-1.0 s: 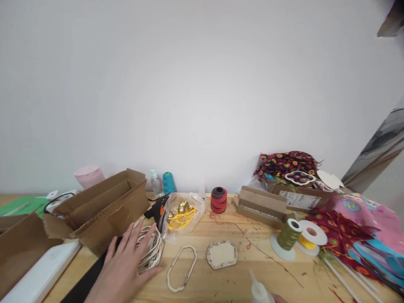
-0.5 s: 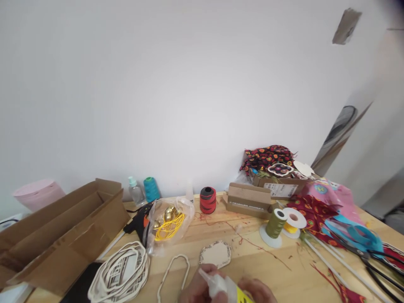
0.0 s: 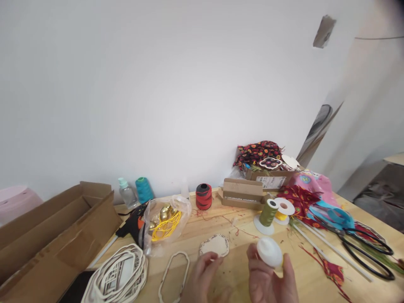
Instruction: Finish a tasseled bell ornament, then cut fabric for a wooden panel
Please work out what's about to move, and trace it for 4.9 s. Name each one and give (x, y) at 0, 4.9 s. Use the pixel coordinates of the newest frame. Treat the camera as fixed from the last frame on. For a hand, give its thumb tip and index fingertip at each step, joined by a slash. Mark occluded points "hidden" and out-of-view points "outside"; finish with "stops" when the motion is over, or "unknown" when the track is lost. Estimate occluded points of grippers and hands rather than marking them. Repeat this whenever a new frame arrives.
white glue bottle: (269, 254) (281, 242)
solid oval wooden panel: (214, 247) (277, 262)
right hand: (283, 253)/(263, 244) (291, 253)/(279, 247)

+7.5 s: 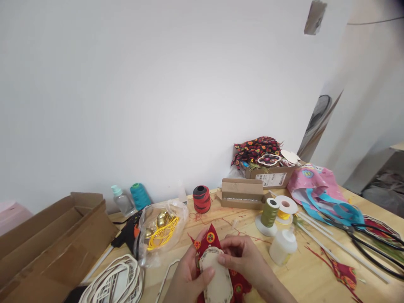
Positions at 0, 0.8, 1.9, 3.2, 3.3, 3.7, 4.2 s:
solid oval wooden panel: (216, 275) (217, 280) (212, 280) (215, 281) (215, 281) (218, 284) (220, 270)
red patterned fabric piece: (215, 262) (214, 264) (212, 269) (212, 267) (212, 267) (214, 265) (223, 281)
left hand: (214, 265)/(204, 227) (216, 269)/(201, 230) (199, 247)/(203, 236) (203, 255)/(202, 230) (208, 262)/(203, 230) (211, 272)/(205, 231) (219, 263)/(211, 239)

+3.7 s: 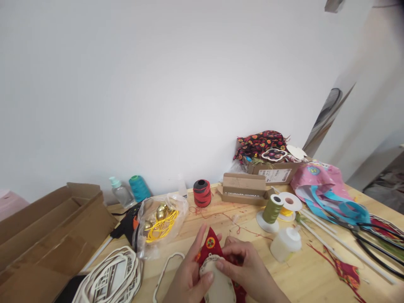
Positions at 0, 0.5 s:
solid oval wooden panel: (217, 281) (219, 267)
red patterned fabric piece: (214, 261) (223, 278)
left hand: (210, 269)/(204, 226) (219, 259)/(210, 235)
right hand: (214, 260)/(212, 261) (222, 247)/(227, 258)

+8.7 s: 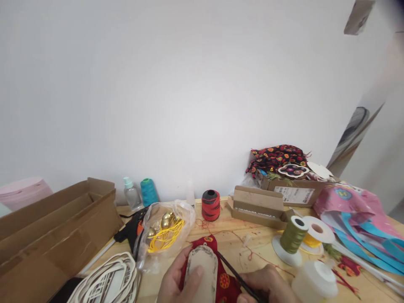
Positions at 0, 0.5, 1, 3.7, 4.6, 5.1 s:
solid oval wooden panel: (201, 274) (203, 276) (202, 278) (207, 282) (208, 292) (208, 292)
red patterned fabric piece: (219, 276) (221, 279) (221, 281) (225, 283) (226, 290) (226, 292)
large black scissors: hidden hidden (246, 287) (253, 286) (259, 296) (260, 299)
left hand: (203, 261)/(198, 244) (205, 263)/(198, 243) (203, 264)/(197, 239) (208, 270)/(205, 248) (211, 278)/(209, 254) (211, 278)/(208, 255)

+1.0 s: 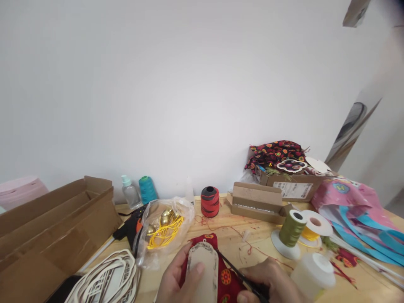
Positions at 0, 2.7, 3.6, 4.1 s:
solid oval wooden panel: (202, 272) (206, 276) (208, 285) (208, 285)
red patterned fabric piece: (220, 274) (225, 276) (225, 283) (226, 285)
large black scissors: (245, 280) (252, 278) (258, 288) (259, 291)
left hand: (203, 259)/(197, 235) (207, 264)/(204, 243) (210, 271)/(209, 249) (210, 272)/(207, 249)
right hand: outside (247, 301)/(241, 267) (246, 301)/(241, 285) (247, 302)/(242, 283)

